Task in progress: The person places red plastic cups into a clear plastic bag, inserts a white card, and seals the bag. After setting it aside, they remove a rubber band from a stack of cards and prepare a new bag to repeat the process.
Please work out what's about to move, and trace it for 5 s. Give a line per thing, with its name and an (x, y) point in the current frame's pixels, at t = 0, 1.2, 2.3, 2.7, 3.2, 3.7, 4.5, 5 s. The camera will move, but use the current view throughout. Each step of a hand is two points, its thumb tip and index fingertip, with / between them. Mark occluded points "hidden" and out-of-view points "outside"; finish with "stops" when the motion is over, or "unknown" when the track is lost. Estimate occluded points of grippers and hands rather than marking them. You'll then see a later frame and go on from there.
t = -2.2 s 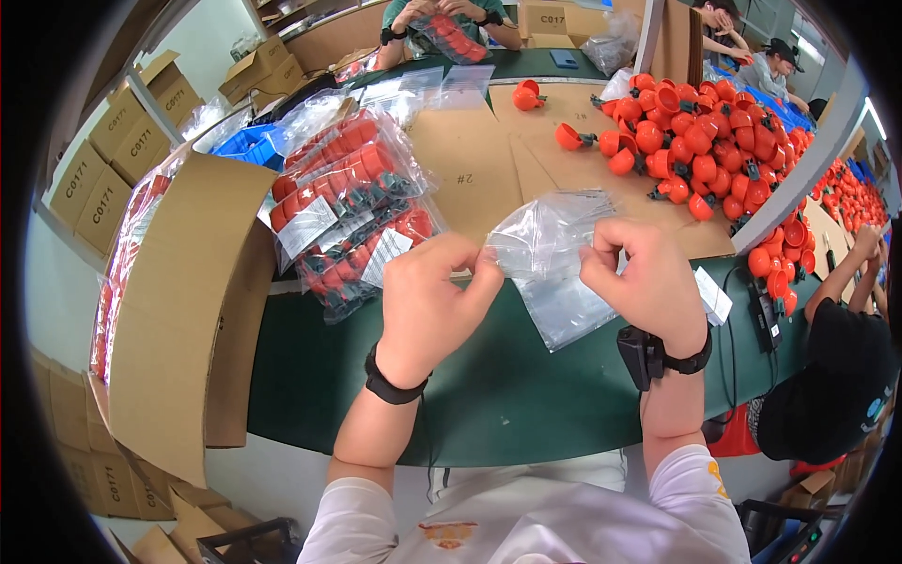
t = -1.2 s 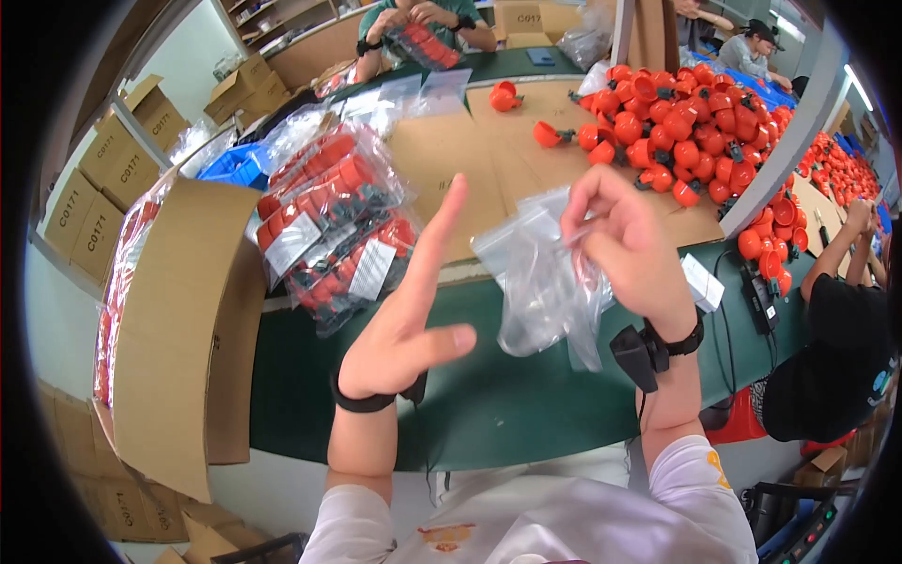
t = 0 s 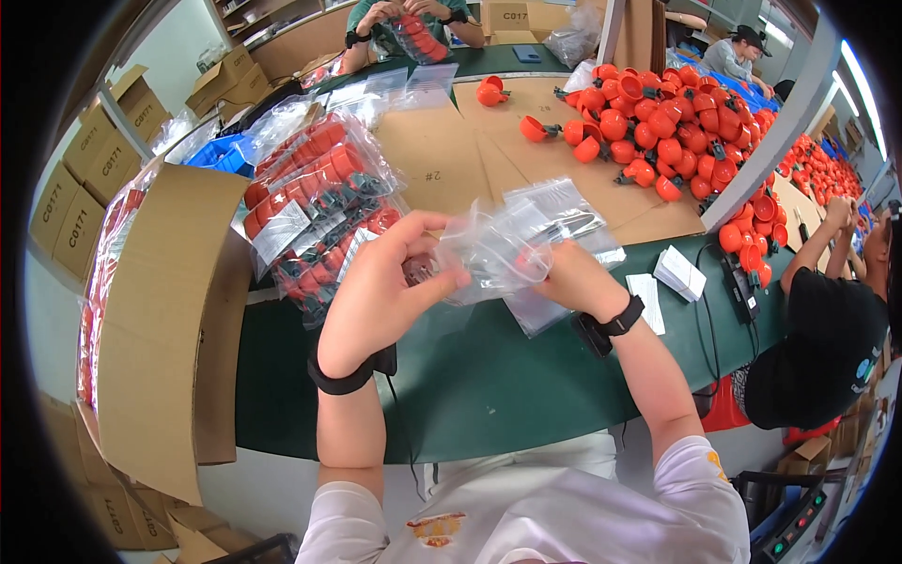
clear plastic zip bag: (482, 257) (517, 295) (524, 305) (515, 289) (535, 265) (521, 287) (503, 243) (485, 242)
red plastic cup with dark valve: (533, 264) (533, 296) (511, 263) (499, 252) (515, 253) (508, 273) (479, 250) (457, 254)
red plastic cup with dark valve: (668, 189) (668, 189) hidden hidden hidden hidden (674, 188) (605, 223)
left hand: (460, 277)/(453, 230) (495, 333)/(494, 278) (538, 299)/(518, 217) (522, 277)/(496, 198) (543, 282)/(508, 195) (551, 304)/(486, 179) (514, 271)/(452, 164) (484, 265)/(423, 163)
right hand: (534, 271)/(540, 265) (575, 298)/(569, 270) (570, 273)/(557, 250) (552, 244)/(550, 229) (626, 177)/(615, 211) (542, 342)/(534, 292) (676, 163)/(677, 159) (600, 237)/(615, 238)

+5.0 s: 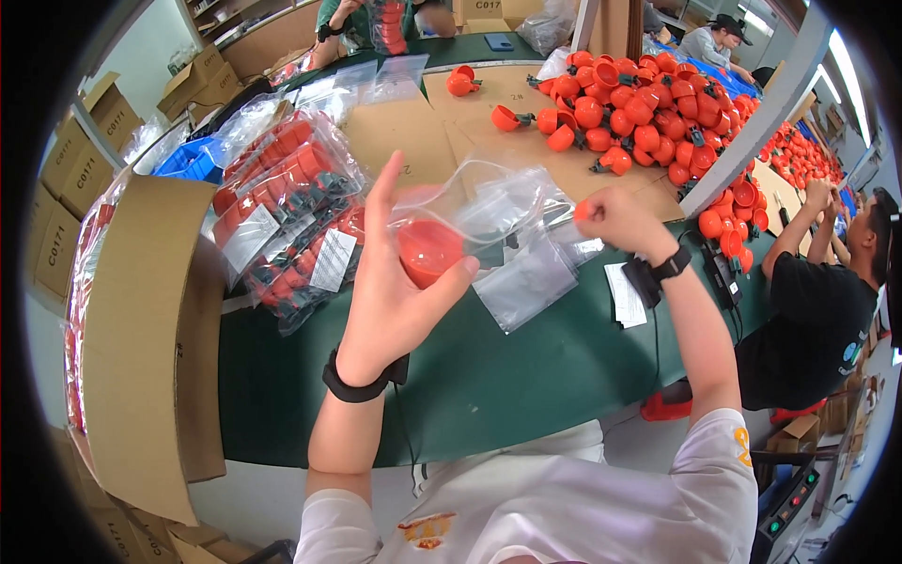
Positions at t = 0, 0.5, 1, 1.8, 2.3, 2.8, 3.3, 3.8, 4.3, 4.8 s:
clear plastic zip bag: (462, 237) (461, 263) (489, 277) (536, 285) (544, 289) (544, 296) (513, 288) (496, 268) (512, 286) (532, 309)
red plastic cup with dark valve: (434, 251) (447, 255) (468, 284) (507, 295) (508, 300) (509, 303) (489, 299) (474, 267) (492, 285) (502, 328)
red plastic cup with dark valve: (585, 211) (556, 269) (601, 234) (533, 244) (538, 250) (524, 265) (488, 284) (466, 259) (489, 264) (504, 273)
red plastic cup with dark valve: (615, 161) (615, 161) (615, 161) (615, 161) (615, 161) (615, 161) (615, 161) (614, 164) (576, 223) (535, 263)
left hand: (462, 261)/(395, 156) (487, 277)/(426, 157) (494, 315)/(468, 184) (541, 324)/(516, 204) (554, 332)/(518, 197) (552, 332)/(515, 191) (532, 313)/(493, 203) (506, 283)/(448, 179) (529, 310)/(485, 193) (547, 321)/(507, 189)
right hand: (581, 227)/(596, 226) (572, 296)/(577, 262) (651, 278)/(655, 241) (588, 250)/(605, 250) (557, 312)/(543, 283) (529, 294)/(544, 304) (511, 311)/(519, 309) (615, 172)/(605, 152) (613, 213)/(597, 160) (592, 269)/(608, 225)

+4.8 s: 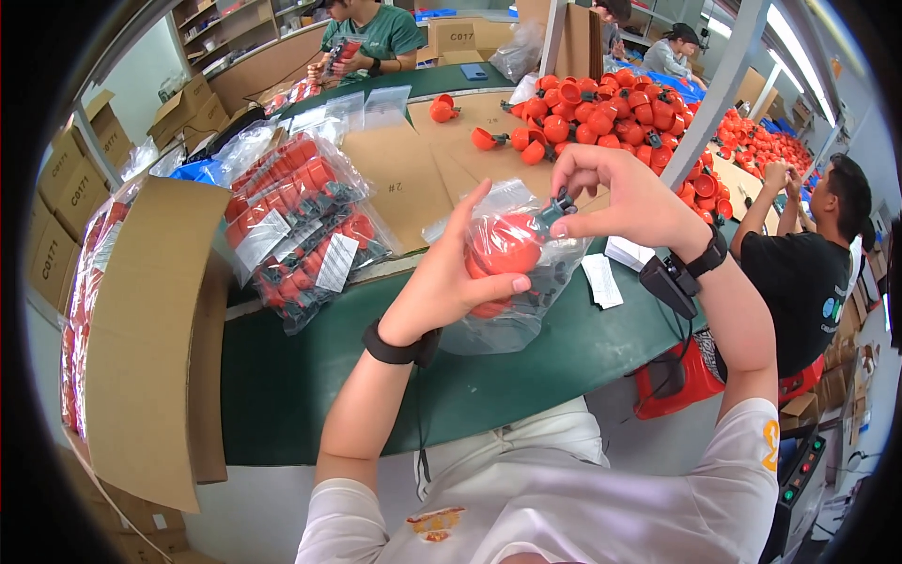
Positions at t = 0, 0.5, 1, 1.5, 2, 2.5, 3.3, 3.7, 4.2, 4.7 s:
clear plastic zip bag: (514, 278) (518, 280) (504, 272) (509, 263) (506, 260) (512, 255) (509, 254) (511, 260) (508, 273) (501, 260)
red plastic cup with dark valve: (513, 241) (494, 237) (476, 227) (478, 226) (472, 223) (477, 225) (482, 223) (481, 225) (480, 229) (467, 219)
left hand: (528, 284)/(486, 184) (513, 249)/(482, 183) (498, 227)/(470, 177) (505, 230)/(464, 180) (497, 228)/(462, 176) (509, 238)/(459, 175) (521, 249)/(455, 169) (514, 242)/(456, 169) (508, 239)/(472, 180) (502, 238)/(449, 170)
right hand: (559, 233)/(567, 199) (556, 207)/(552, 196) (578, 220)/(582, 192) (555, 275)/(568, 260) (561, 281)/(563, 227) (558, 268)/(556, 255) (557, 249)/(552, 246) (569, 253)/(562, 232) (562, 284)/(565, 257) (569, 258)/(562, 233)

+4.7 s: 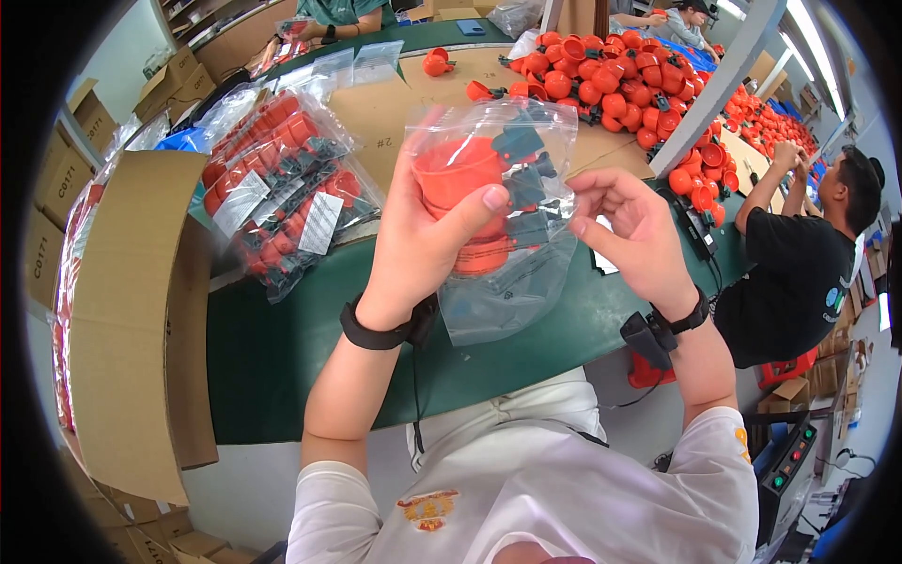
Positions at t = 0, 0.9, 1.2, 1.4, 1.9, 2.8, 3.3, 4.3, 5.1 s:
clear plastic zip bag: (500, 219) (504, 212) (518, 219) (512, 220) (512, 229) (510, 223) (504, 209) (497, 200) (510, 227)
red plastic cup with dark valve: (483, 255) (489, 259) (502, 268) (492, 265) (485, 272) (487, 269) (485, 261) (483, 257) (489, 270)
red plastic cup with dark valve: (462, 171) (471, 176) (487, 183) (475, 181) (477, 183) (475, 184) (465, 178) (462, 177) (490, 200)
left hand: (502, 192)/(442, 118) (521, 208)/(443, 113) (535, 220)/(460, 119) (513, 200)/(460, 130) (512, 202)/(470, 141) (522, 211)/(455, 127) (516, 206)/(440, 116) (519, 207)/(429, 112) (530, 229)/(467, 131)
right hand: (576, 218)/(568, 191) (566, 220)/(564, 223) (573, 225)/(569, 233) (570, 236)/(568, 210) (577, 245)/(567, 216) (565, 250)/(569, 225) (559, 240)/(552, 199) (552, 228)/(564, 212) (591, 188)/(582, 141)

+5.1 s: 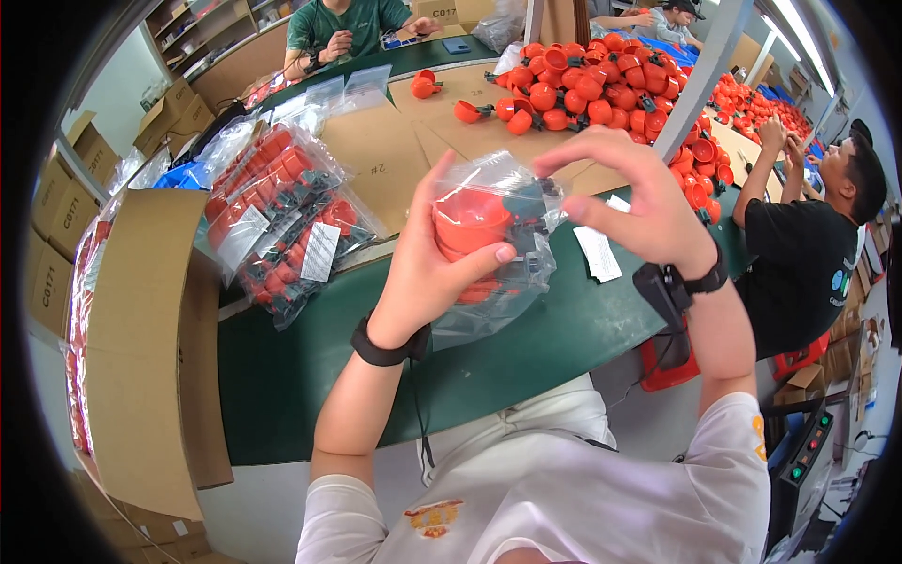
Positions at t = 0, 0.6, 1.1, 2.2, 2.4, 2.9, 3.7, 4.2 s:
clear plastic zip bag: (493, 247) (500, 272) (499, 287) (508, 253) (513, 260) (496, 218) (514, 238) (520, 271)
red plastic cup with dark valve: (478, 289) (489, 276) (489, 292) (496, 260) (501, 269) (496, 251) (490, 270) (490, 270)
red plastic cup with dark valve: (472, 251) (486, 253) (492, 276) (501, 246) (503, 251) (487, 227) (487, 243) (489, 260)
red plastic cup with dark valve: (474, 221) (485, 227) (485, 249) (506, 226) (507, 231) (482, 200) (491, 218) (503, 246)
left hand: (513, 247)/(449, 156) (517, 245)/(469, 177) (513, 256)/(470, 181) (515, 276)/(502, 212) (526, 272)/(510, 225) (502, 230)/(491, 199) (517, 270)/(495, 203) (527, 291)/(509, 217)
right hand: (568, 202)/(557, 156) (492, 221)/(506, 227) (463, 256)/(509, 260) (496, 208)/(515, 212) (494, 215)/(516, 220) (530, 222)/(543, 171) (570, 158)/(577, 135) (516, 286)/(529, 270)

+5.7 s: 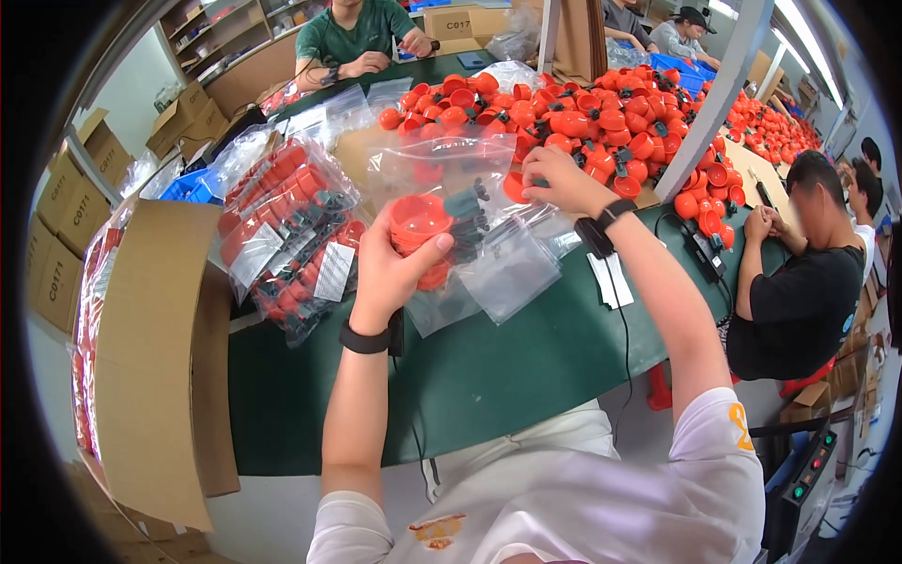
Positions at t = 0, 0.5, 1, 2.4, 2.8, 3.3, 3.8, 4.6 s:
clear plastic zip bag: (444, 228) (454, 238) (471, 251) (511, 267) (515, 270) (513, 276) (501, 288) (495, 250)
red plastic cup with dark valve: (433, 274) (436, 280) (441, 294) (488, 306) (489, 312) (489, 308) (484, 326) (487, 303)
red plastic cup with dark valve: (423, 245) (431, 251) (446, 267) (489, 284) (492, 288) (491, 288) (488, 305) (485, 287)
red plastic cup with dark valve: (421, 220) (431, 225) (452, 246) (492, 260) (494, 262) (488, 263) (485, 282) (476, 263)
red plastic cup with dark valve: (520, 186) (536, 289) (574, 257) (504, 232) (502, 229) (494, 237) (480, 251) (473, 237)
left hand: (447, 236)/(426, 204) (456, 245)/(436, 211) (475, 274)/(453, 230) (512, 277)/(501, 232) (503, 264)/(501, 224) (507, 268)/(501, 227) (508, 262)/(496, 234) (498, 254)/(478, 222)
right hand: (531, 195)/(530, 187) (540, 312)/(546, 272) (604, 277)/(603, 258) (551, 227)/(533, 212) (538, 193)/(538, 205) (513, 256)/(513, 252) (495, 249)/(503, 241) (509, 298)/(518, 272)

